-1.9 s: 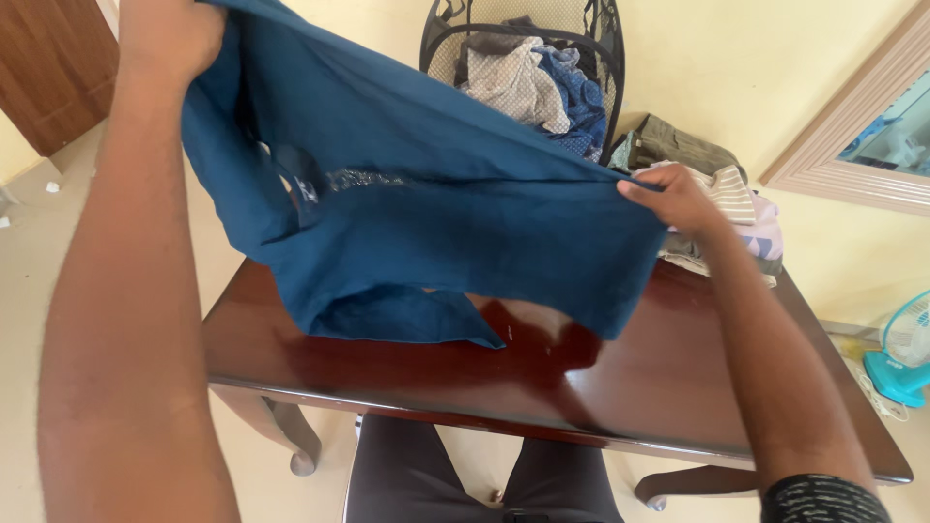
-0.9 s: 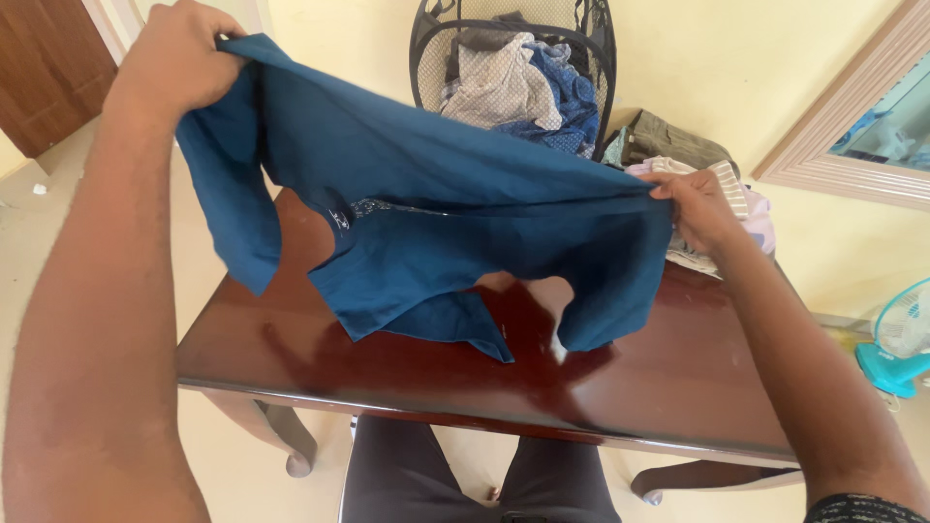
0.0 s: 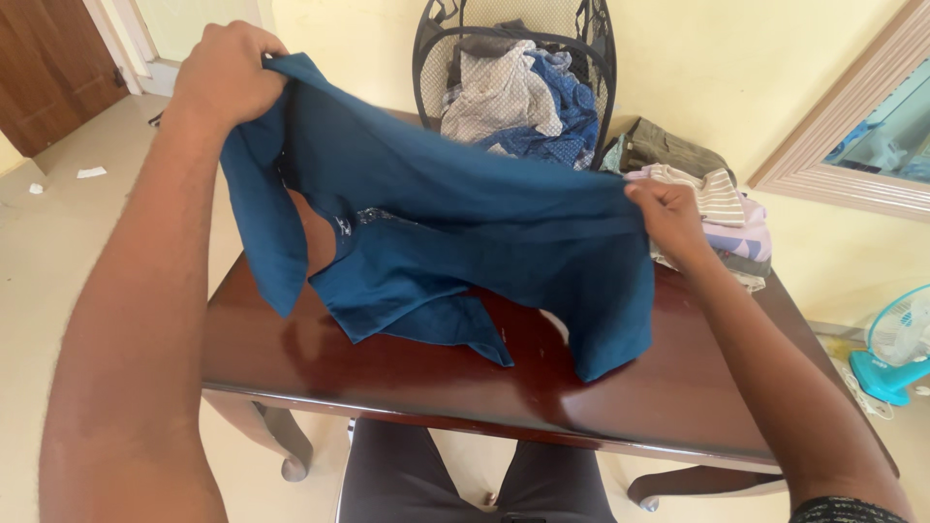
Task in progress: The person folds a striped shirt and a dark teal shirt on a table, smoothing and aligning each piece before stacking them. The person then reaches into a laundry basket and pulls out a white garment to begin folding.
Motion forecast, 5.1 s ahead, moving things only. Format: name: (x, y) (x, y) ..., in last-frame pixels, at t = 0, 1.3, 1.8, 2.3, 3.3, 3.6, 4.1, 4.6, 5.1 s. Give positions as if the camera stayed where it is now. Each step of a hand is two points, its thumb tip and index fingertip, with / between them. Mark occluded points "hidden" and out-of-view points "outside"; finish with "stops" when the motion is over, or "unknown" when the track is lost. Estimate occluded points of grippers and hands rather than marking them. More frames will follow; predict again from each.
dark teal long-sleeved shirt: (453, 221) (457, 260) (468, 270) (487, 136) (483, 320) (487, 316) (483, 298) (488, 312) (484, 308)
left hand: (277, 72)/(284, 59) (397, 75)/(408, 63) (282, 153)/(277, 128) unknown
right hand: (633, 191)/(624, 199) (488, 293)/(479, 273) (645, 245)/(648, 238) (751, 121)/(754, 87) (592, 384)/(595, 349) (510, 350)/(518, 313) (507, 349)/(515, 318) stops

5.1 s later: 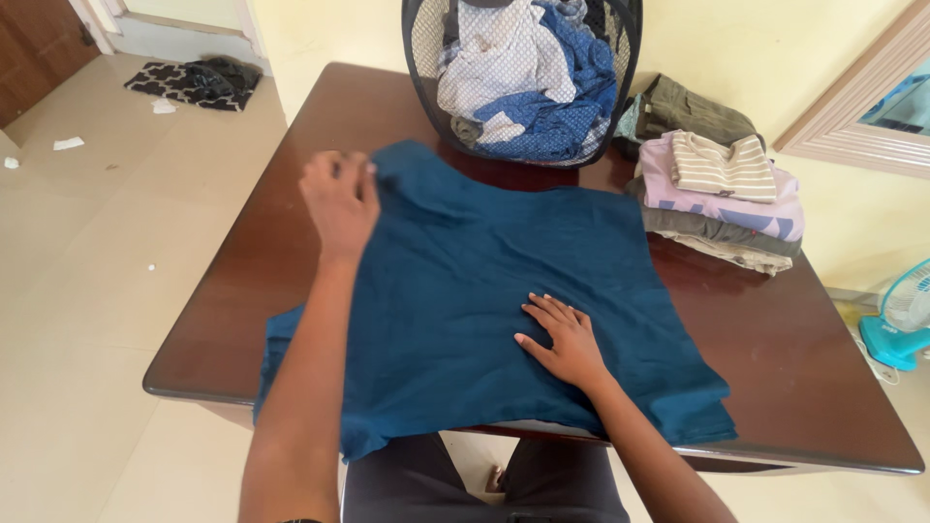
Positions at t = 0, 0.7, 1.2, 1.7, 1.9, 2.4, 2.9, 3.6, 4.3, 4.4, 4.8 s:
dark teal long-sleeved shirt: (494, 298) (496, 304) (496, 304) (500, 304) (501, 301) (480, 252) (474, 269) (469, 265) (470, 271) (476, 272) (502, 272)
left hand: (372, 177)/(367, 171) (404, 243)/(386, 220) (402, 123)/(399, 131) (459, 318)/(429, 290) (447, 311)/(407, 304) (423, 263)/(391, 246) (304, 356)/(284, 347) (278, 435)/(246, 411) (221, 433)/(235, 426) (242, 383)/(255, 381) (440, 273)/(429, 276)
right hand: (519, 339)/(526, 307) (517, 337)/(524, 306) (520, 339)/(526, 308) (520, 339)/(527, 309) (519, 337)/(526, 302) (530, 296)/(534, 255) (610, 381)/(619, 354) (607, 362)/(619, 339) (544, 376)/(552, 340) (489, 394)/(492, 339) (431, 289)/(432, 284)

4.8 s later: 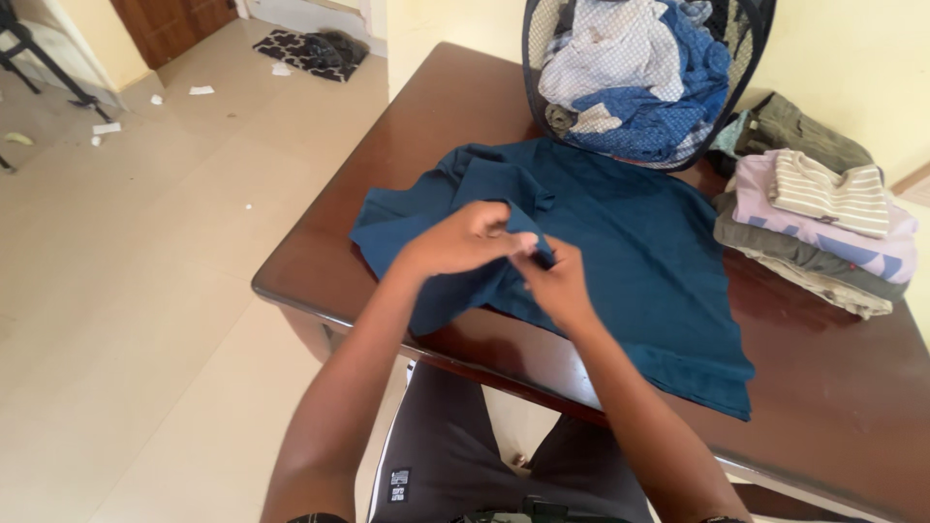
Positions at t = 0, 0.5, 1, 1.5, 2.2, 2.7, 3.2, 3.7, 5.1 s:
dark teal long-sleeved shirt: (581, 247) (562, 240) (567, 244) (565, 238) (555, 233) (553, 246) (548, 248) (556, 247) (547, 248)
left hand: (523, 236)/(510, 240) (420, 229)/(412, 204) (447, 199)/(440, 174) (429, 190)/(430, 186) (411, 176)/(413, 184) (363, 214)/(359, 217) (390, 226)/(381, 221) (417, 220)/(417, 207) (303, 244)/(307, 217)
right hand: (509, 254)/(509, 250) (661, 201)/(653, 217) (659, 250)/(651, 255) (662, 251)/(652, 259) (650, 224)/(635, 232) (595, 241)/(597, 240) (601, 303)/(613, 266) (615, 312)/(613, 295) (568, 318)/(566, 302)

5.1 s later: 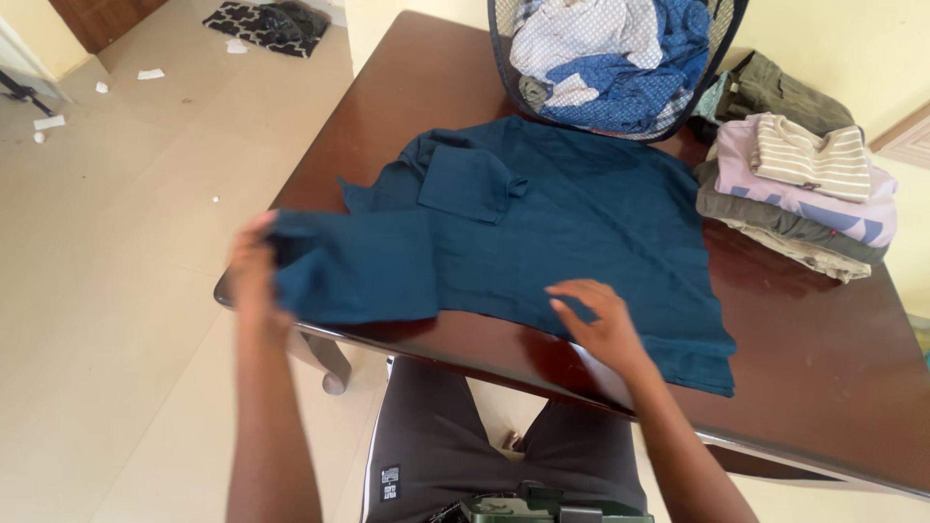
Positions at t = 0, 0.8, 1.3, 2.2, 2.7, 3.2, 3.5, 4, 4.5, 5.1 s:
left hand: (271, 251)/(273, 221) (304, 244)/(265, 192) (400, 326)/(390, 306) (415, 217)/(407, 219) (423, 248)/(399, 235) (443, 176)/(429, 183) (401, 27)/(420, 34) (438, 100)/(432, 82) (440, 146)/(420, 137) (362, 109)/(356, 92)
right hand: (555, 309)/(552, 293) (660, 373)/(666, 356) (682, 378)/(682, 369) (693, 301)/(703, 300) (669, 303)/(689, 295) (672, 302)/(684, 298) stops

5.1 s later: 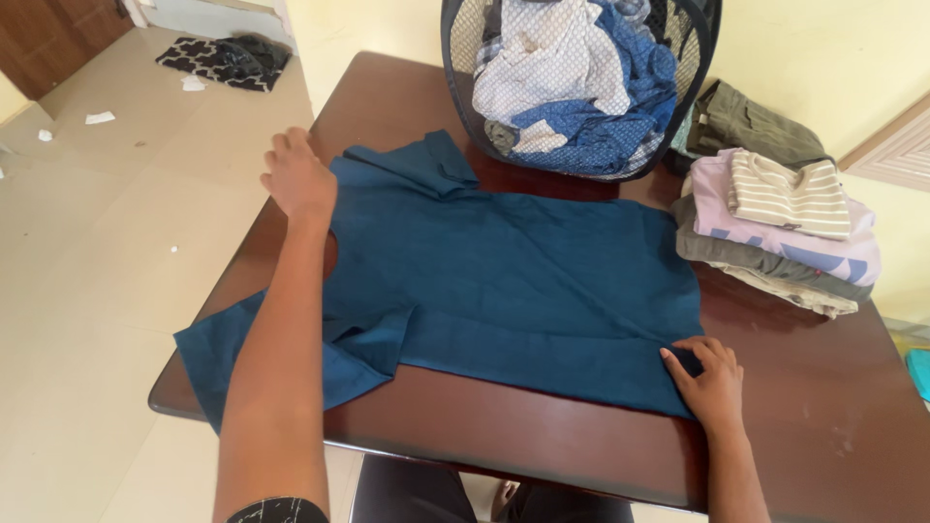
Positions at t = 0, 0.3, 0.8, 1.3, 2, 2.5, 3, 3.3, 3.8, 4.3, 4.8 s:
left hand: (317, 166)/(309, 148) (389, 252)/(374, 244) (364, 351)/(353, 340) (323, 329)/(291, 331) (308, 250)/(296, 234) (199, 290)/(147, 318) (175, 219)/(160, 208) (269, 131)/(261, 113) (485, 393)/(487, 348) (298, 293)/(294, 290) (311, 298)/(297, 292)
right hand: (664, 353)/(677, 348) (670, 355)/(680, 352) (676, 356)/(683, 355) (677, 353)/(683, 350) (679, 352)/(686, 350) (598, 362)/(603, 348) (490, 391)/(485, 356) (490, 389)/(486, 358) (493, 384)/(504, 348) (521, 310)/(523, 291) (592, 329)/(593, 310)

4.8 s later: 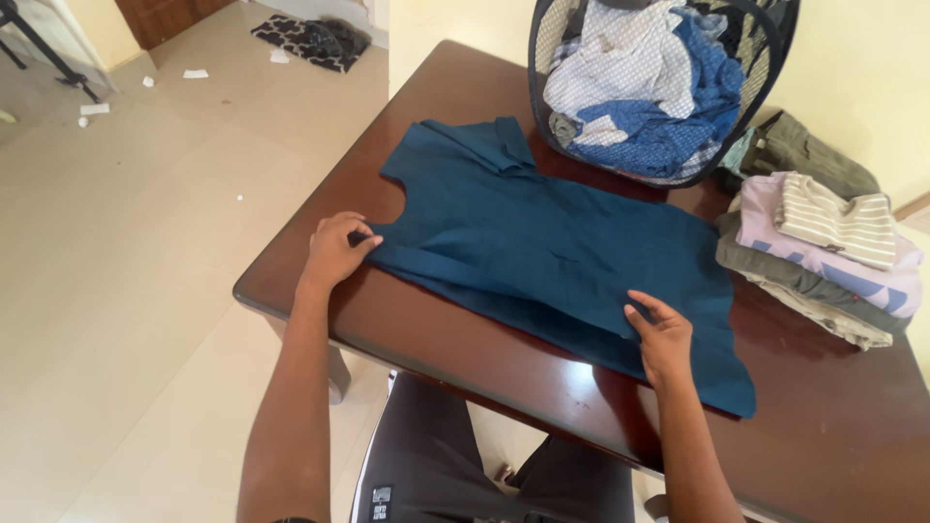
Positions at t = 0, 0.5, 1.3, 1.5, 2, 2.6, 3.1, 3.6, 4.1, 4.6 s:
left hand: (379, 239)/(367, 232) (396, 279)/(366, 252) (362, 248)/(363, 235) (353, 246)/(353, 231) (347, 241)/(350, 227) (407, 273)/(394, 246) (402, 260)/(390, 243) (494, 250)/(489, 230) (496, 256)/(485, 223) (491, 261)/(465, 213)
right hand: (626, 308)/(629, 291) (644, 296)/(647, 264) (629, 304)/(631, 292) (635, 300)/(638, 287) (629, 315)/(627, 302) (559, 346)/(562, 324) (565, 368)/(567, 355) (658, 340)/(665, 328) (664, 319)/(681, 320) (681, 326)/(698, 312)

